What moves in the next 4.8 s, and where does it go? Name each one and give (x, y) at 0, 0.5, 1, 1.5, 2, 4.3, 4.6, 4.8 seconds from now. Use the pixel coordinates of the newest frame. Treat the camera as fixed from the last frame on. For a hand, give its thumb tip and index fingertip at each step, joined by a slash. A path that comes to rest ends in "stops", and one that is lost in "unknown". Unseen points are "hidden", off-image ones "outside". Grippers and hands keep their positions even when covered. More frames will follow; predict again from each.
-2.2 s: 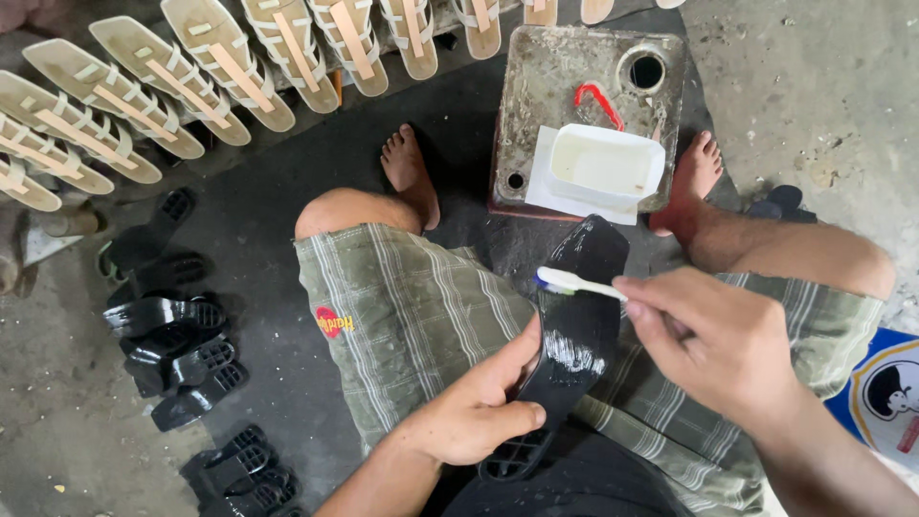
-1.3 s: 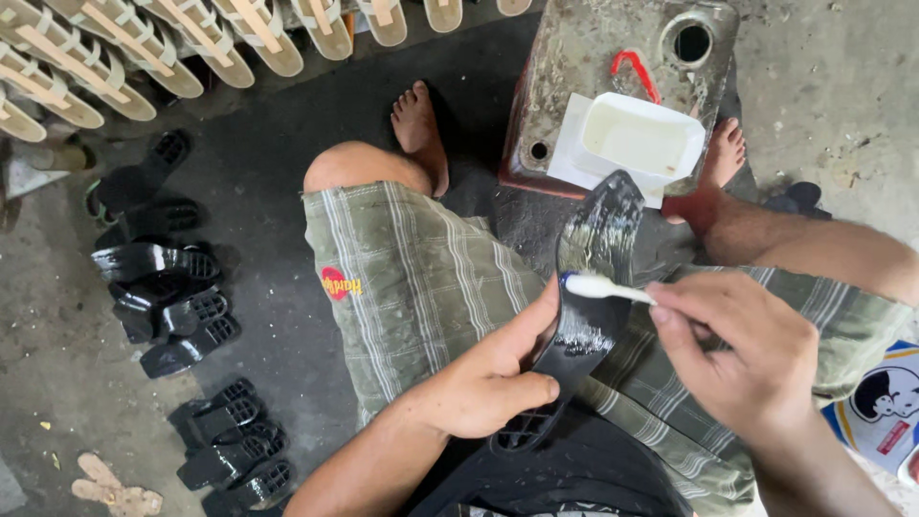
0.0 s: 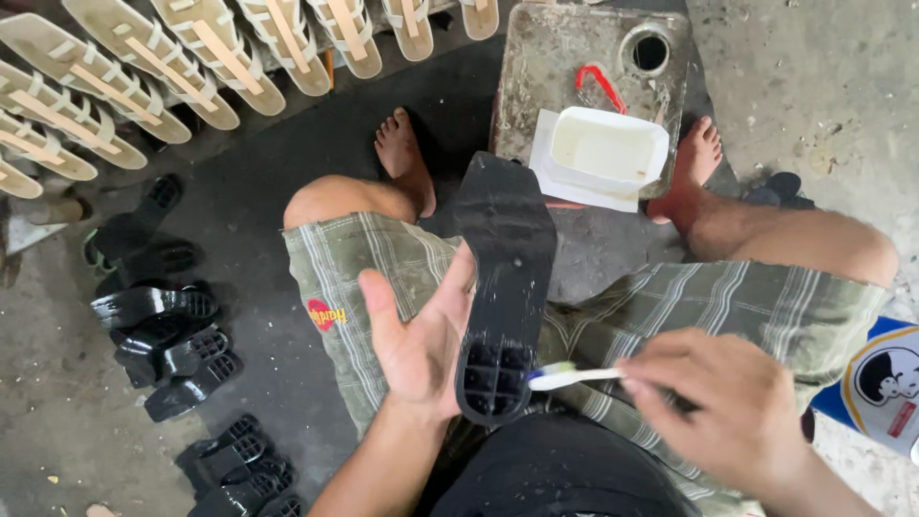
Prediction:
white and blue toothbrush: (600, 373) (636, 162) (634, 311) (605, 366) (610, 343) hidden hidden hidden
black rubber shoe sole: (505, 287) (507, 259) (495, 223) (498, 225) (541, 244) outside hidden hidden
left hand: (357, 279)/(495, 238) (388, 259)/(503, 208) (375, 267)/(476, 184) (370, 291)/(477, 187) (405, 277)/(528, 211) (267, 488)/(297, 470) (288, 304)/(287, 285) (289, 204)/(289, 175)
right hand: (632, 370)/(631, 356) (658, 162)/(660, 157) (638, 324)/(631, 300) (627, 362)/(630, 347) (633, 332)/(637, 317) unknown

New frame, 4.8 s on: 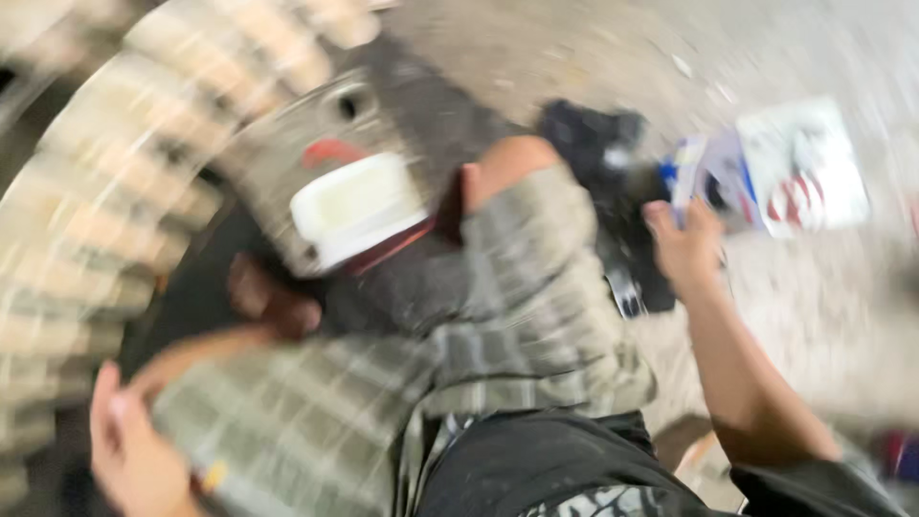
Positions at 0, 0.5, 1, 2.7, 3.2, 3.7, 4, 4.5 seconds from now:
white and blue toothbrush: hidden (668, 303) (629, 290) (645, 150) (584, 141) (714, 62) outside (277, 91)
stack of black shoe soles: (589, 151) (589, 151) (589, 151) (595, 154) (570, 146) (662, 89) (463, 15) (300, 129)
left hand: (124, 385)/(115, 362) (332, 256)/(330, 250) (350, 283)/(347, 280) unknown
right hand: (647, 204)/(663, 212) (653, 316)/(671, 312) (609, 307)/(635, 300) (588, 155)/(630, 161) (550, 167)/(583, 157) (652, 121)/(690, 103) (515, 67)/(528, 3) (335, 136)/(309, 80)

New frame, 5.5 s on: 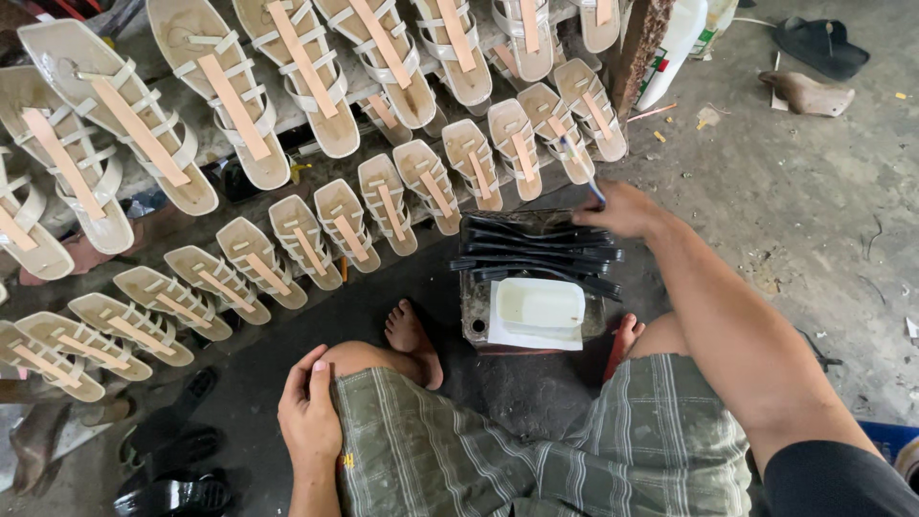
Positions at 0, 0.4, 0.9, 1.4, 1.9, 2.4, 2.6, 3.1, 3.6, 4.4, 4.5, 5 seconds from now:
white and blue toothbrush: (586, 175) (604, 156) (615, 288) (631, 314) (584, 318) (631, 347) (588, 419) (565, 416) (576, 412) (582, 426) (579, 476) (568, 316)
black rubber shoe sole: hidden (526, 214) (476, 343) (499, 482) (518, 481) (490, 470) (508, 473) (530, 482) (515, 484) (501, 493) (497, 484) (537, 515)
left hand: (318, 361)/(323, 349) (321, 360)/(325, 348) (521, 389)/(464, 324) outside/(520, 442) (513, 509)/(529, 445) (396, 435)/(474, 391) (400, 441)/(493, 394) (417, 447)/(517, 407) (396, 447)/(502, 406) (376, 451)/(500, 417) (377, 452)/(496, 417) outside/(524, 489)
right hand: (571, 218)/(584, 206) (581, 208)/(594, 193) (590, 326)/(601, 332) (651, 342)/(660, 319) (601, 328)/(594, 314) (654, 357)/(645, 342) (607, 426)/(597, 403) (592, 429)/(583, 410) (600, 432)/(588, 413) (621, 443)/(607, 429) (618, 478)/(600, 466) (584, 322)/(577, 311)

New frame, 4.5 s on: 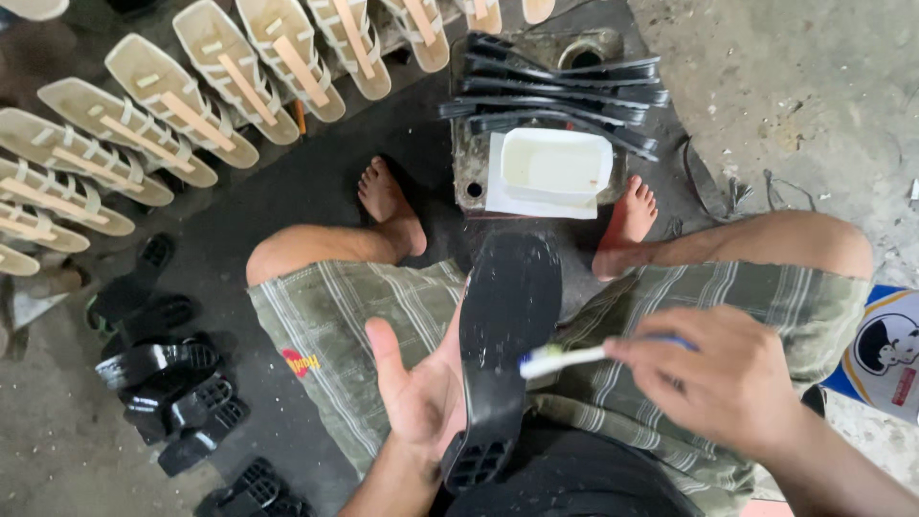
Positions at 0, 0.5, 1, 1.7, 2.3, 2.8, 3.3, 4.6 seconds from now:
white and blue toothbrush: (592, 353) (586, 171) (575, 317) (561, 295) (570, 346) (617, 388) (599, 192) (606, 302)
black rubber shoe sole: (498, 359) (530, 386) (498, 291) (521, 307) (499, 299) (455, 273) (444, 270) (382, 351)
left hand: (362, 330)/(497, 290) (497, 450)/(520, 355) (491, 386)/(491, 285) (511, 418)/(510, 301) (515, 429)/(497, 293) (482, 386)/(468, 252) (468, 345)/(471, 284) (502, 381)/(478, 295)
right hand: (635, 355)/(619, 344) (606, 179)/(597, 165) (611, 309)/(599, 286) (598, 302)/(591, 289) (600, 343)/(590, 326) (579, 388)/(578, 339) (612, 218)/(611, 199) (616, 310)/(623, 297)

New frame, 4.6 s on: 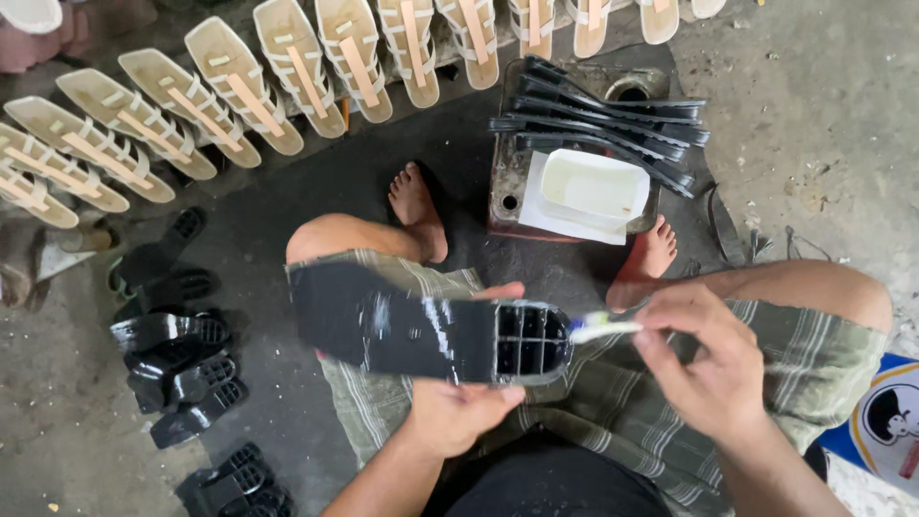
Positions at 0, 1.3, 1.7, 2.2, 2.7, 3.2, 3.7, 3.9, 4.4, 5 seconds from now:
white and blue toothbrush: (629, 327) (685, 218) hidden hidden hidden (723, 48) outside outside (666, 208) (690, 268)
black rubber shoe sole: (431, 333) outside outside outside outside hidden hidden hidden hidden hidden
black rubber shoe sole: hidden hidden hidden hidden hidden hidden outside outside (513, 373) (496, 381)
left hand: (522, 388)/(509, 302) (184, 429)/(197, 296) outside/(219, 474) outside (316, 433)/(314, 426) (384, 370)/(348, 336) (385, 333)/(297, 278) (410, 336)/(388, 281) (490, 313)/(572, 300) (399, 318)/(495, 279)
right hand: (638, 337)/(647, 325) (686, 242)/(693, 236) unknown

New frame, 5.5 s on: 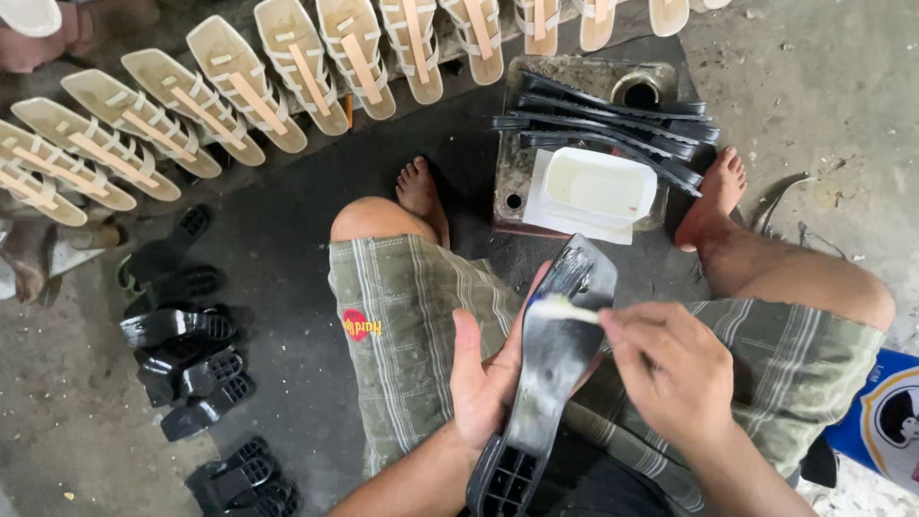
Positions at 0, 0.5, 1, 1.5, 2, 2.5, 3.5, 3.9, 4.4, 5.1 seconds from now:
white and blue toothbrush: (592, 316) (622, 298) (600, 343) (612, 338) (622, 205) (606, 341) (585, 356) (596, 348) (645, 415) (628, 202)
black rubber shoe sole: (546, 373) (524, 376) (507, 375) (511, 381) (512, 328) (530, 320) (548, 313) (555, 320) (517, 294) (491, 259)
left hand: (444, 313)/(547, 276) (421, 318)/(545, 298) (397, 324)/(522, 304) (394, 319)/(528, 299) (428, 297)/(512, 283) (413, 303)/(532, 270) (420, 338)/(535, 265) (415, 340)/(539, 280) (420, 310)/(496, 235) (496, 336)/(507, 298)
right hand: (611, 324)/(615, 324) (639, 310)/(645, 307) (630, 351)/(630, 354) (647, 350)/(637, 338) (642, 211)/(640, 198) (626, 340)/(614, 321) (609, 362)/(608, 351) (624, 352)/(621, 336) (584, 436)/(585, 382) (644, 203)/(642, 196)

